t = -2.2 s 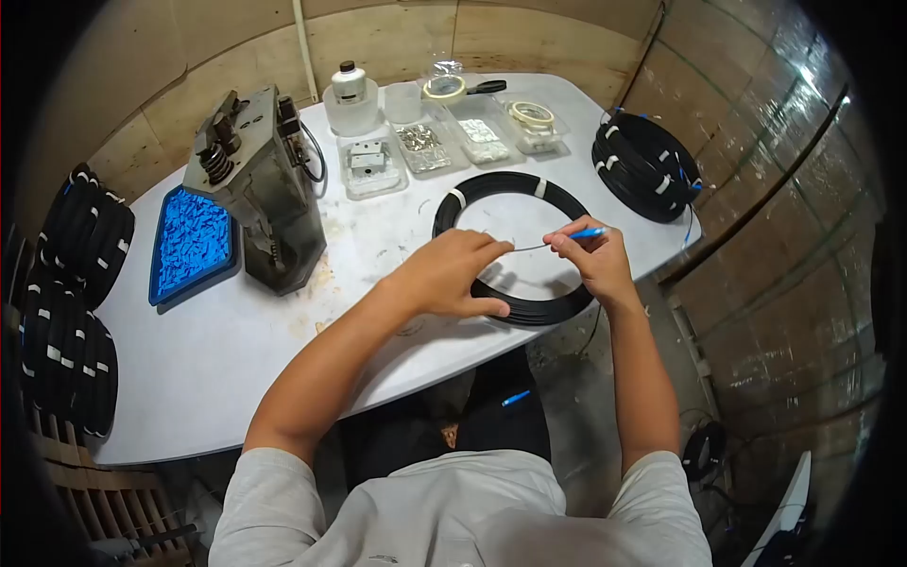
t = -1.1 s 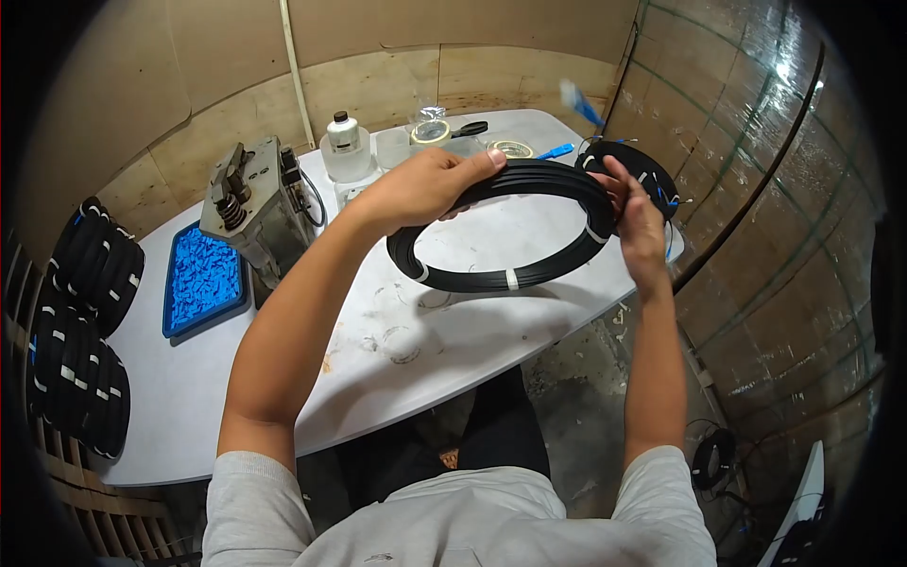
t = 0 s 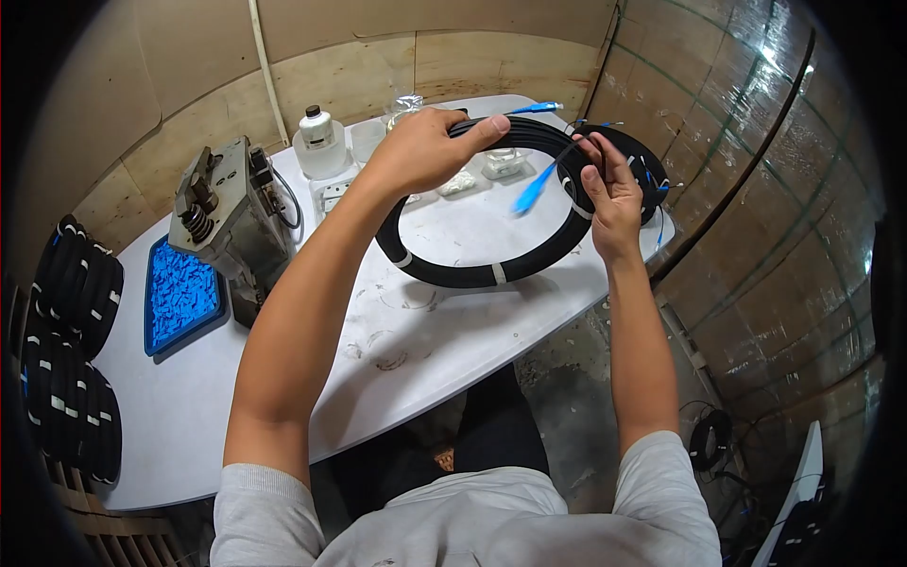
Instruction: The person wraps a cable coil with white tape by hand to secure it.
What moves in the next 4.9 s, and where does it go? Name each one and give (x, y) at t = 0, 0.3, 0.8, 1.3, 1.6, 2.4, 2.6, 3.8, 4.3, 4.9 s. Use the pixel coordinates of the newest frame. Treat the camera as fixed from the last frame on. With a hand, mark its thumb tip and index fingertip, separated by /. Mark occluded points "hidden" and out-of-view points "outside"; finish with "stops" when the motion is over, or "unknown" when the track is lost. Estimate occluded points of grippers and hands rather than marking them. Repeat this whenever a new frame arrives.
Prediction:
black cable coil with blue connectors: (485, 201) (486, 197) (486, 198) (486, 200) (491, 200) (501, 204) (501, 203) (511, 197) (514, 197) (506, 198)
left hand: (508, 120)/(470, 143) (497, 111)/(466, 139) (477, 158)/(466, 122) (479, 159)/(471, 132) (478, 149)/(479, 130) (490, 161)/(487, 143) (489, 160)/(485, 135) (451, 173)/(433, 158) (457, 177)/(444, 159) (445, 169)/(440, 109)
right hand: (589, 164)/(582, 141) (597, 167)/(585, 158) (562, 169)/(570, 165) (565, 168)/(574, 174) (563, 150)/(579, 114) (533, 178)/(534, 155) (527, 166)/(533, 148) (543, 157)/(549, 141) (546, 163)/(548, 143) (532, 157)/(538, 148)

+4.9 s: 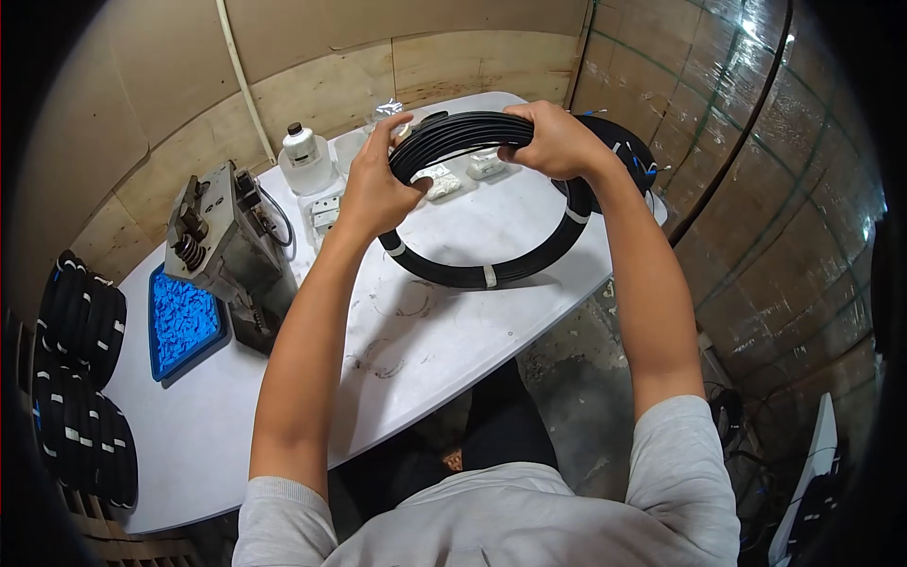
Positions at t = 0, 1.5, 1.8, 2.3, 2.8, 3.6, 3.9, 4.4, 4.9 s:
left hand: (423, 177)/(411, 118) (437, 149)/(438, 135) (443, 147)/(440, 138) (468, 146)/(457, 137) (465, 142)/(453, 128) (460, 142)/(472, 107) (458, 141)/(462, 114) (482, 149)/(469, 127) (476, 155)/(458, 140)
right hand: (507, 156)/(514, 146) (499, 159)/(500, 139) (506, 161)/(509, 152) (508, 151)/(505, 135) (504, 148)/(498, 130) (506, 149)/(504, 104) (507, 148)/(506, 104) (516, 153)/(517, 135) (508, 154)/(517, 139)

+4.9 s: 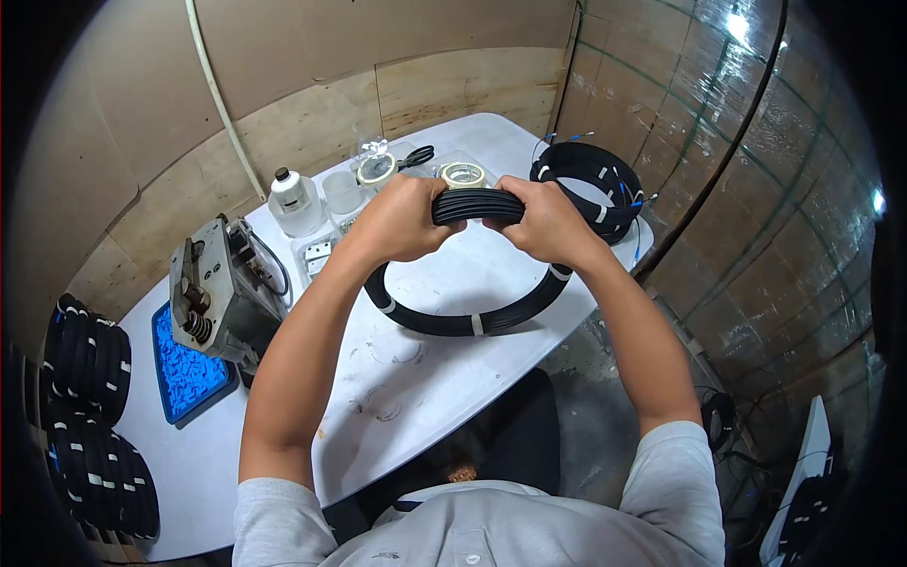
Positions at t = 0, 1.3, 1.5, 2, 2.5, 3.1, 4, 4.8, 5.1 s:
black cable coil with blue connectors: (469, 262) (482, 262) (486, 255) (484, 248) (478, 264) (472, 282) (473, 273) stops
white tape roll: (462, 174) (462, 174) (462, 174) (475, 162) (497, 158) (486, 179) (580, 189) (525, 210) (518, 225)
left hand: (460, 228)/(443, 211) (446, 254)/(436, 240) (444, 258)/(436, 237) (448, 239)/(433, 225) (463, 198)/(444, 177) (453, 207)/(442, 205) (472, 239)/(440, 224) (470, 231)/(465, 179) (467, 228)/(459, 202)
right hand: (491, 222)/(500, 205) (522, 224)/(504, 200) (493, 189)/(489, 179) (481, 182)/(480, 174) (520, 198)/(512, 181) (516, 217)/(498, 202) (564, 115)/(560, 121) (489, 163)/(504, 171) (492, 177)/(483, 170)

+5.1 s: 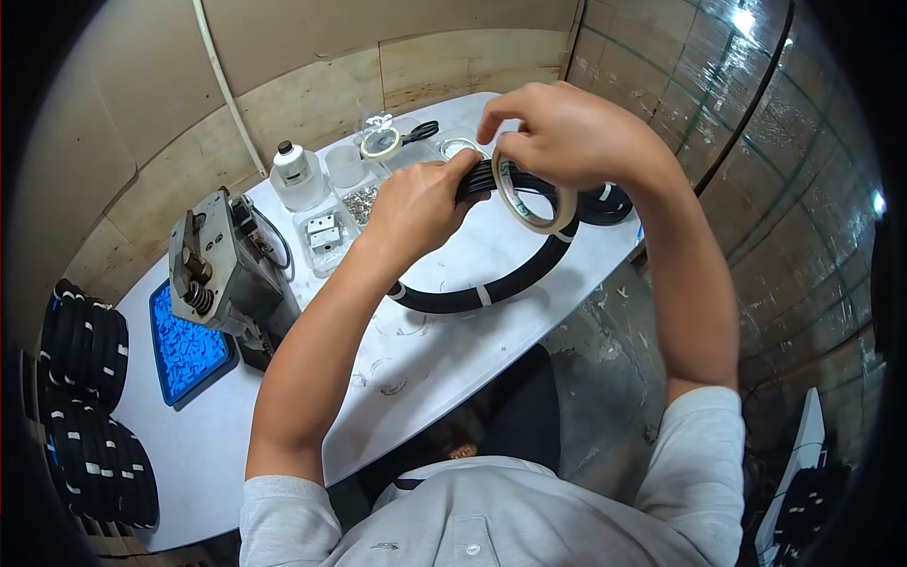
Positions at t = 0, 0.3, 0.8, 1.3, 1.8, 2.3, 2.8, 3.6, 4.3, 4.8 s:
white tape roll: (534, 189) (500, 235) (490, 230) (475, 241) (489, 232) (484, 239) (487, 258) (473, 233) (492, 226) (493, 219)
left hand: (479, 195)/(471, 169) (473, 194)/(470, 166) (473, 195)/(452, 173) (468, 198)/(449, 185) (470, 201)/(450, 185) (469, 201)/(449, 184) (458, 200)/(449, 182) (485, 203)/(455, 191) (477, 211)/(459, 196) (473, 203)/(457, 190)
right hand: (509, 141)/(498, 136) (505, 233)/(516, 203) (482, 226)/(506, 197) (491, 221)/(503, 187) (507, 215)/(516, 161) (496, 225)/(496, 201) (485, 222)/(474, 227) (535, 225)/(545, 218) (465, 185)/(470, 193) (489, 174)/(501, 187)

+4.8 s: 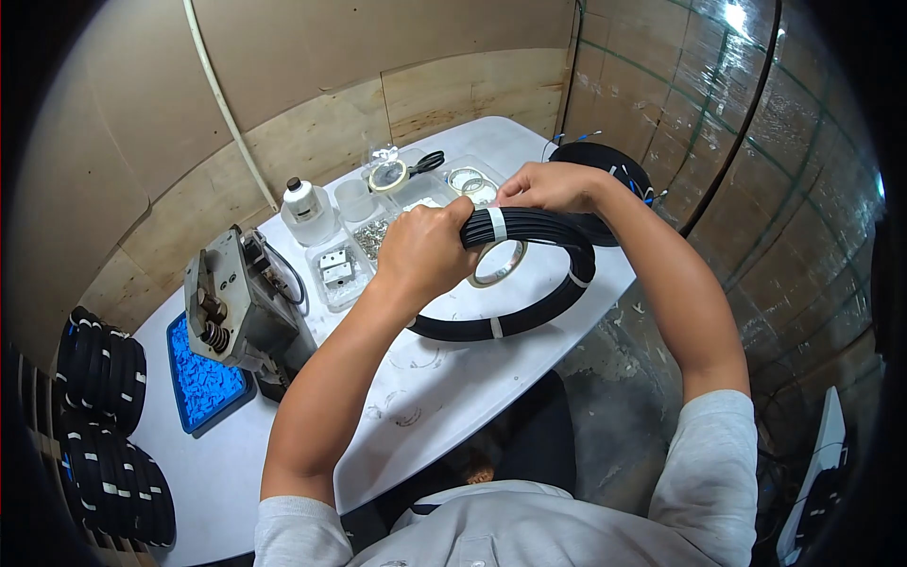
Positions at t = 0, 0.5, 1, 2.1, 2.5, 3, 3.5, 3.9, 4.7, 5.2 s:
white tape roll: (497, 255) (486, 270) (489, 268) (491, 238) (478, 177) (479, 180) (502, 178) (498, 278) (524, 308) (522, 309)
left hand: (476, 240)/(460, 228) (481, 241)/(455, 234) (477, 241)/(458, 230) (480, 246)/(458, 232) (486, 240)/(458, 232) (481, 245)/(463, 234) (473, 240)/(460, 228) (476, 239)/(463, 224) (477, 237)/(469, 227) (493, 240)/(483, 229)
right hand: (492, 209)/(504, 220) (503, 195)/(518, 218) (483, 191)/(491, 229) (489, 231)/(472, 221) (483, 188)/(467, 176) (472, 185)/(462, 173) (508, 241)/(530, 157) (489, 355)/(524, 298) (536, 232)/(517, 256) (518, 252)/(510, 272)

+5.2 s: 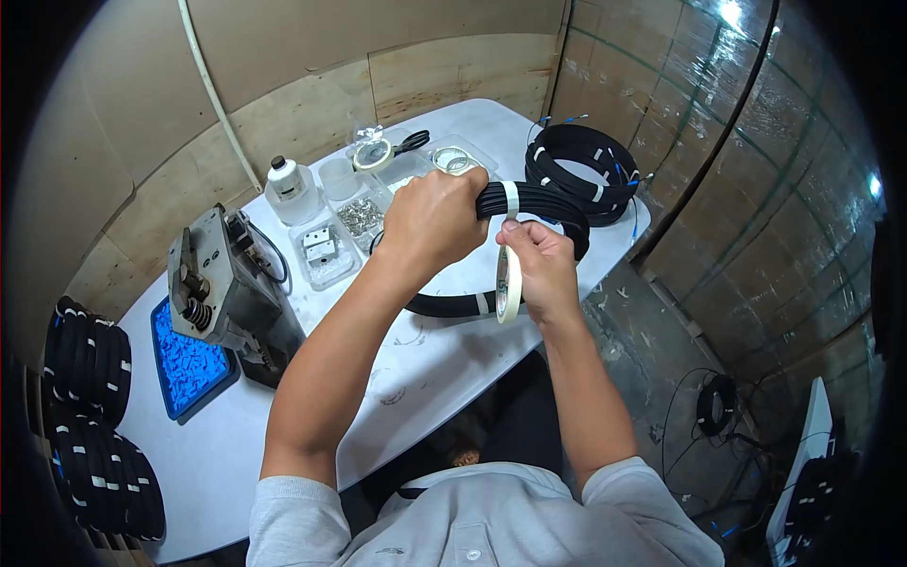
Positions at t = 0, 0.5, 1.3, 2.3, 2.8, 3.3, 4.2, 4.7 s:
black cable coil with blue connectors: (482, 249) (478, 246) (473, 245) (469, 239) (473, 238) (472, 233) (482, 233) (489, 235)
white tape roll: (507, 281) (490, 262) (492, 262) (513, 113) (477, 136) (461, 156) stops
left hand: (477, 211)/(467, 200) (462, 198)/(453, 190) (485, 212)/(440, 202) (478, 210)/(430, 205) (475, 240)/(428, 230) (441, 214)/(426, 206) (442, 206)/(417, 197) (421, 213)/(406, 204)
right hand: (503, 224)/(494, 244) (490, 202)/(494, 221) (483, 255)/(484, 246) (534, 102)/(547, 82) (477, 152)/(477, 121) (497, 132)/(475, 148) (501, 194)/(502, 181) (517, 194)/(519, 180)

